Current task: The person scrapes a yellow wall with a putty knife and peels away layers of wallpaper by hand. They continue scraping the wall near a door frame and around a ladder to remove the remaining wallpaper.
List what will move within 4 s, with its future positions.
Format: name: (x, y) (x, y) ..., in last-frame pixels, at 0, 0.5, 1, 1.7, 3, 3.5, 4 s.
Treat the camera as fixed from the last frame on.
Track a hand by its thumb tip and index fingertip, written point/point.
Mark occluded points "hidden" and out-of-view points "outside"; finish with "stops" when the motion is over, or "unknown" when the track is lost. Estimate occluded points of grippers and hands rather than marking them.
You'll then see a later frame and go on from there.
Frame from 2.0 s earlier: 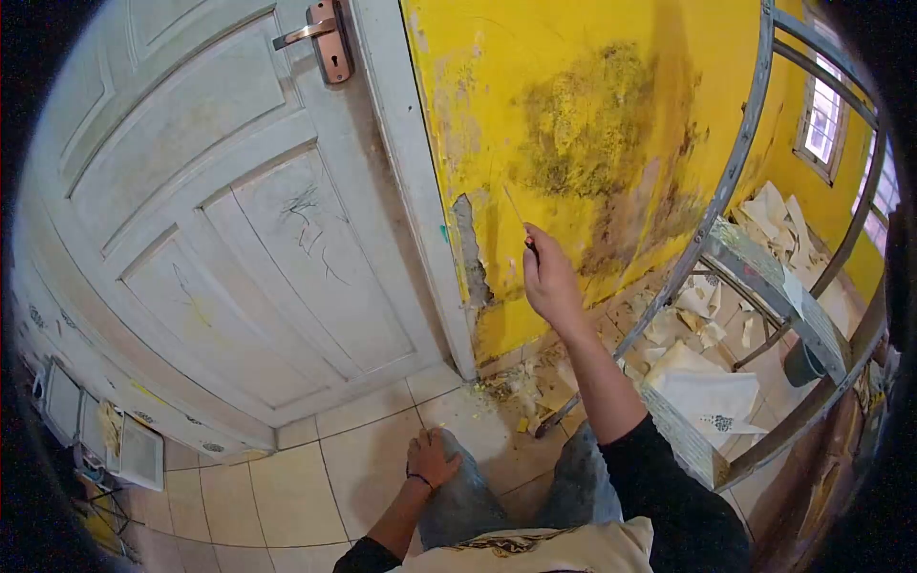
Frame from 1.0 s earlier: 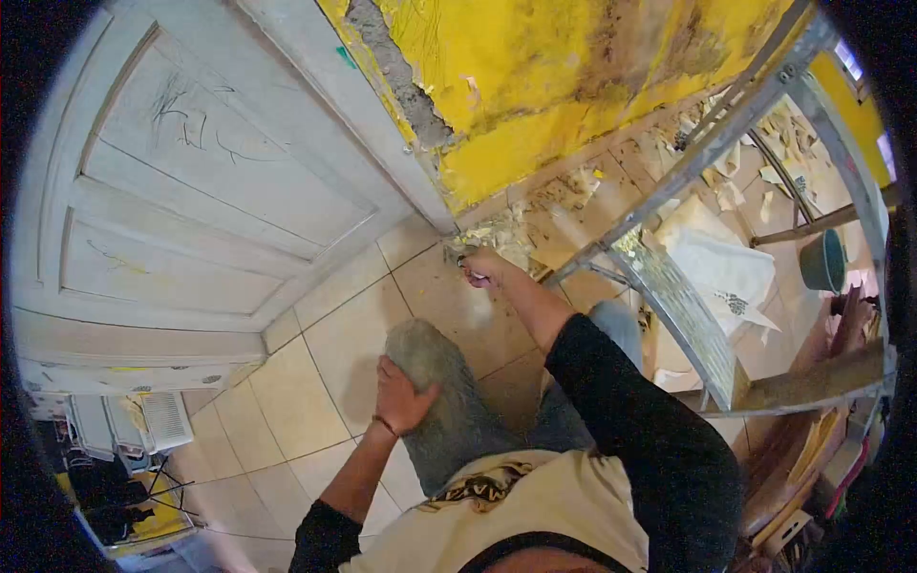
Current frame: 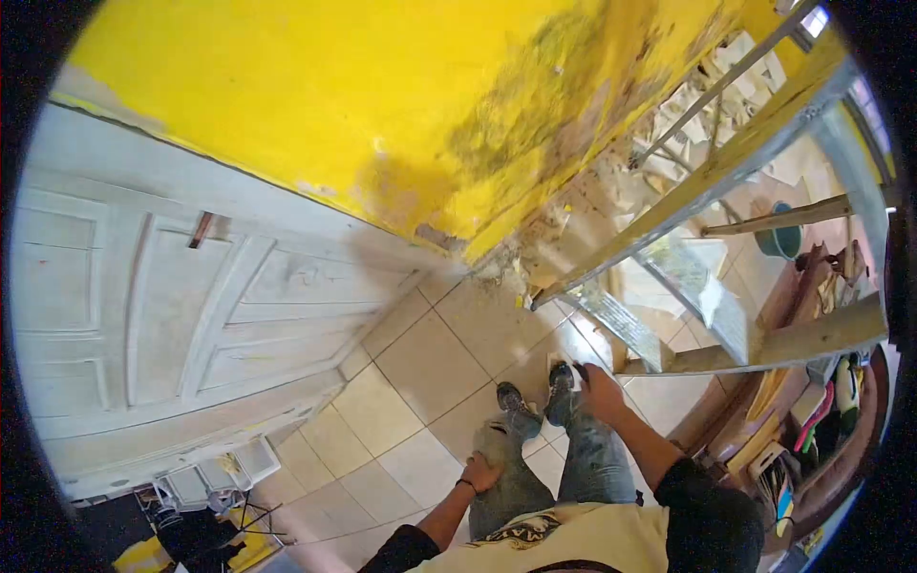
metal putty knife with black handle: (579, 377) hidden hidden (604, 364) (395, 227) (410, 234) (422, 242)
left hand: (505, 468)/(481, 456) (458, 464)/(472, 461) (440, 434)/(463, 425) (301, 318)/(274, 298) (166, 136)/(151, 141) (161, 138)/(146, 142) (122, 158)/(108, 163)
right hand: (585, 385)/(586, 368) (637, 465)/(640, 453) (619, 439)/(623, 427) (613, 403)/(615, 387) (447, 274)/(440, 243) (456, 276)/(449, 242) (466, 284)/(463, 255)

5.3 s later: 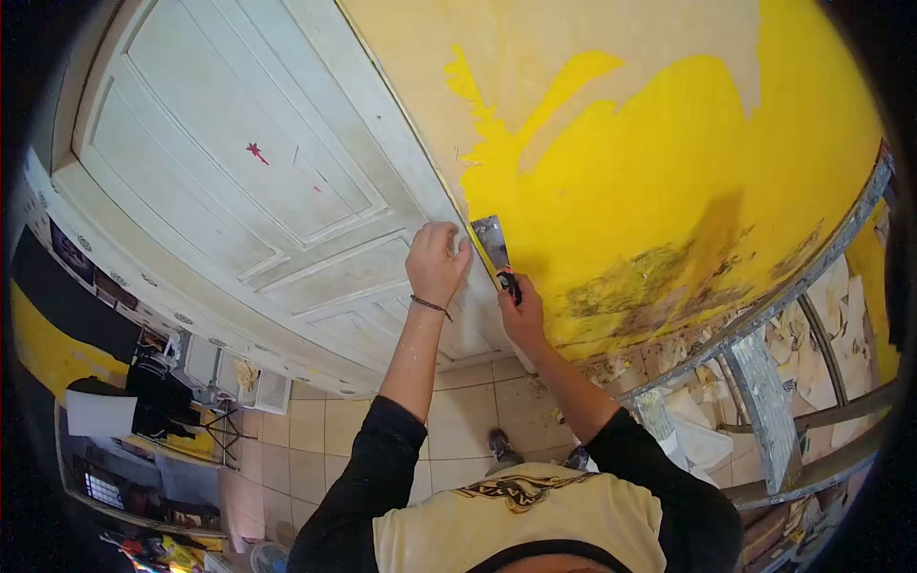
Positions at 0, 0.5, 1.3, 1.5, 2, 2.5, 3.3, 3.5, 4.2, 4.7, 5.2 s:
metal putty knife with black handle: (502, 262) (496, 258) (512, 286) (498, 269) (492, 246) (503, 214) (512, 182) (514, 184) (612, 209) (647, 295) (528, 232)
small beige wallpaper scrap: hidden hidden (462, 208) (464, 212) (459, 208) (460, 203) (465, 195) (471, 194) (533, 170) (578, 257) hidden
left hand: (461, 239)/(454, 229) (464, 233)/(457, 221) (459, 220)/(459, 216) (461, 224)/(459, 220) (456, 229)/(454, 228) (459, 227)/(455, 223) (451, 187)/(468, 201) (460, 183)/(475, 193) (536, 173)/(538, 173) (569, 301)/(573, 286) (516, 286)/(517, 272)
right hand: (502, 289)/(502, 276) (498, 288)/(499, 274) (513, 315)/(514, 304) (502, 298)/(502, 290) (494, 277)/(494, 268) (482, 237)/(489, 243) (469, 199)/(488, 204) (474, 204)/(490, 208) (543, 220)/(568, 226) (626, 314)/(642, 306) (514, 252)/(517, 248)

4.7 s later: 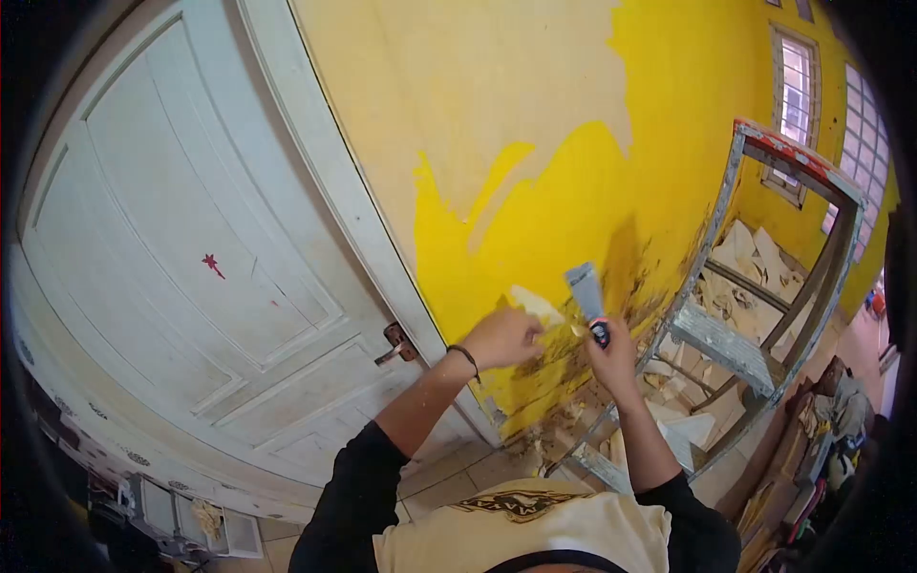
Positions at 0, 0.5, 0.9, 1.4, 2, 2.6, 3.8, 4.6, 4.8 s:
metal putty knife with black handle: (595, 314) (482, 302) (480, 290) (488, 274) (522, 283) (550, 262) (612, 179) (620, 148) (615, 163)
large beige wallpaper sheet: hidden hidden hidden (493, 217) (526, 205) (609, 121) (557, 156) (576, 125) (582, 118)
left hand: (541, 339)/(538, 328) (497, 341)/(493, 330) (459, 315)/(454, 302) (457, 267)/(459, 242) (510, 198)/(511, 196) (604, 101)/(608, 98) (540, 159)/(544, 145) (552, 121)/(551, 114) (553, 117)/(553, 110)
right hand: (585, 334)/(593, 323) (476, 322)/(476, 319) (476, 304)/(475, 304) (484, 287)/(487, 291) (518, 295)/(514, 297) (546, 274)/(545, 276) (608, 184)/(602, 193) (617, 157)/(613, 166) (612, 170)/(608, 179)

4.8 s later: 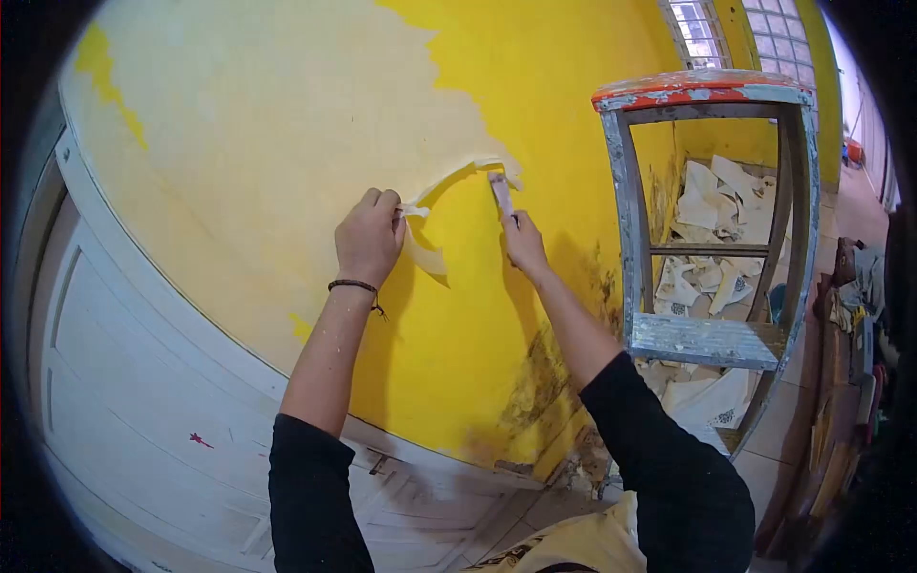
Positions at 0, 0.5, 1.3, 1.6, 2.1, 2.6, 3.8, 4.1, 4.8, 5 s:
metal putty knife with black handle: (504, 205) (518, 189) (537, 119) (530, 87) (516, 27) outside hidden hidden hidden hidden
large beige wallpaper sheet: (427, 196) (436, 179) (438, 176) (439, 166) (426, 126) (379, 61) hidden hidden hidden hidden
left hand: (396, 213)/(391, 207) (392, 208)/(389, 202) (390, 211)/(386, 205) (387, 200)/(385, 194) (360, 156)/(357, 150) (302, 47)/(300, 39) unknown
right hand: (503, 216)/(506, 224) (516, 193)/(517, 206) (509, 136)/(517, 134) (496, 104)/(516, 96) (478, 47)/(499, 40) outside unknown

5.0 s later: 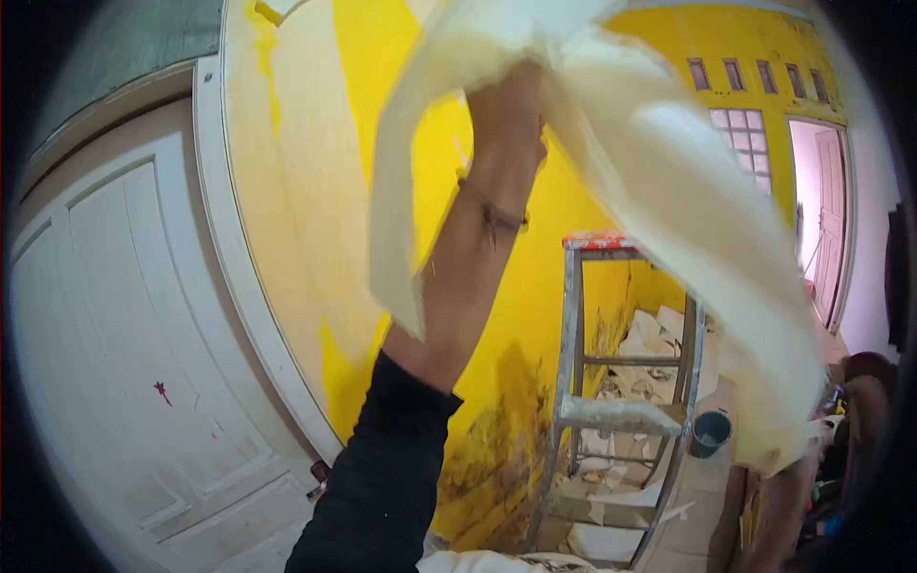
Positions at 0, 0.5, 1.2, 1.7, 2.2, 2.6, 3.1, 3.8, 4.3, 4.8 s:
metal putty knife with black handle: hidden (565, 498) hidden hidden (510, 407) (371, 453) (359, 451) (362, 443) (356, 453) (348, 421)
large beige wallpaper sheet: (630, 129) (503, 530) (724, 564) (664, 198) hidden hidden hidden hidden hidden hidden
left hand: (535, 54)/(522, 54) (529, 532)/(533, 520) outside (448, 445)/(438, 425) (345, 401)/(331, 390) (321, 441)/(315, 436) (364, 504)/(357, 501) (395, 548)/(389, 543) (409, 556)/(405, 550) (404, 564)/(399, 559)
right hand: (804, 402)/(801, 392) (542, 504)/(556, 498) (735, 527)/(740, 530) (741, 182)/(747, 177) (508, 432)/(515, 427) (368, 467)/(376, 458) (352, 463)/(365, 458) (352, 455)/(363, 452) (347, 463)/(359, 461) (335, 429)/(348, 427)

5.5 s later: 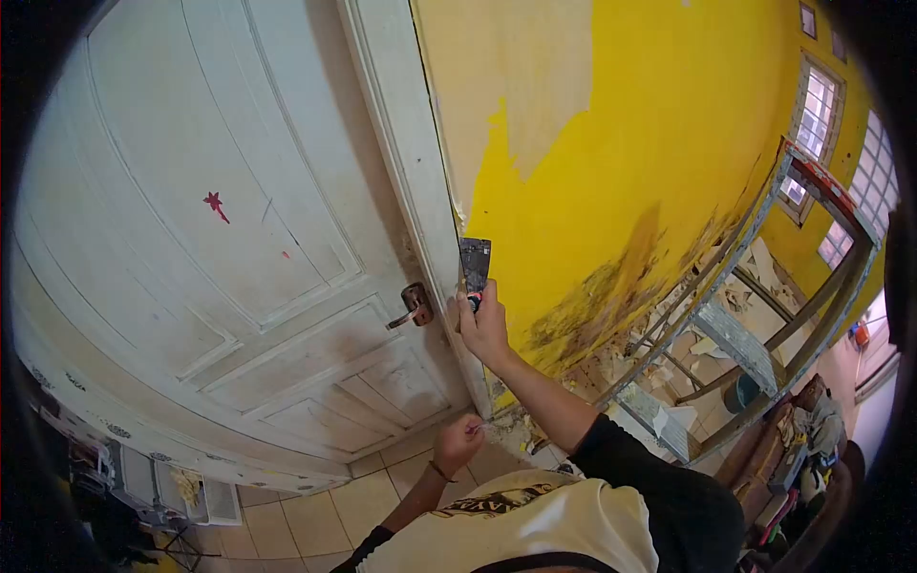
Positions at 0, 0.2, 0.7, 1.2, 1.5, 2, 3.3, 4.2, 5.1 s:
metal putty knife with black handle: (474, 285) (476, 285) (518, 243) (503, 259) (516, 274) (530, 247) (575, 133) (758, 170) hidden
long beige wallpaper strip: (461, 186) (461, 186) (461, 186) (461, 186) (465, 195) (474, 179) (503, 111) (627, 48) hidden
left hand: (482, 429)/(479, 420) (479, 432)/(474, 425) (473, 401)/(466, 390) (465, 237)/(455, 211) (461, 216)/(458, 201) (480, 210)/(480, 205) (534, 200)/(517, 176) outside unknown
right hand: (461, 295)/(473, 289) (463, 291)/(475, 286) (505, 252)/(515, 257) (492, 263)/(497, 272) (507, 275)/(510, 285) (514, 246)/(517, 253) (532, 145)/(548, 131) (726, 170)/(726, 150) (883, 214)/(876, 196)

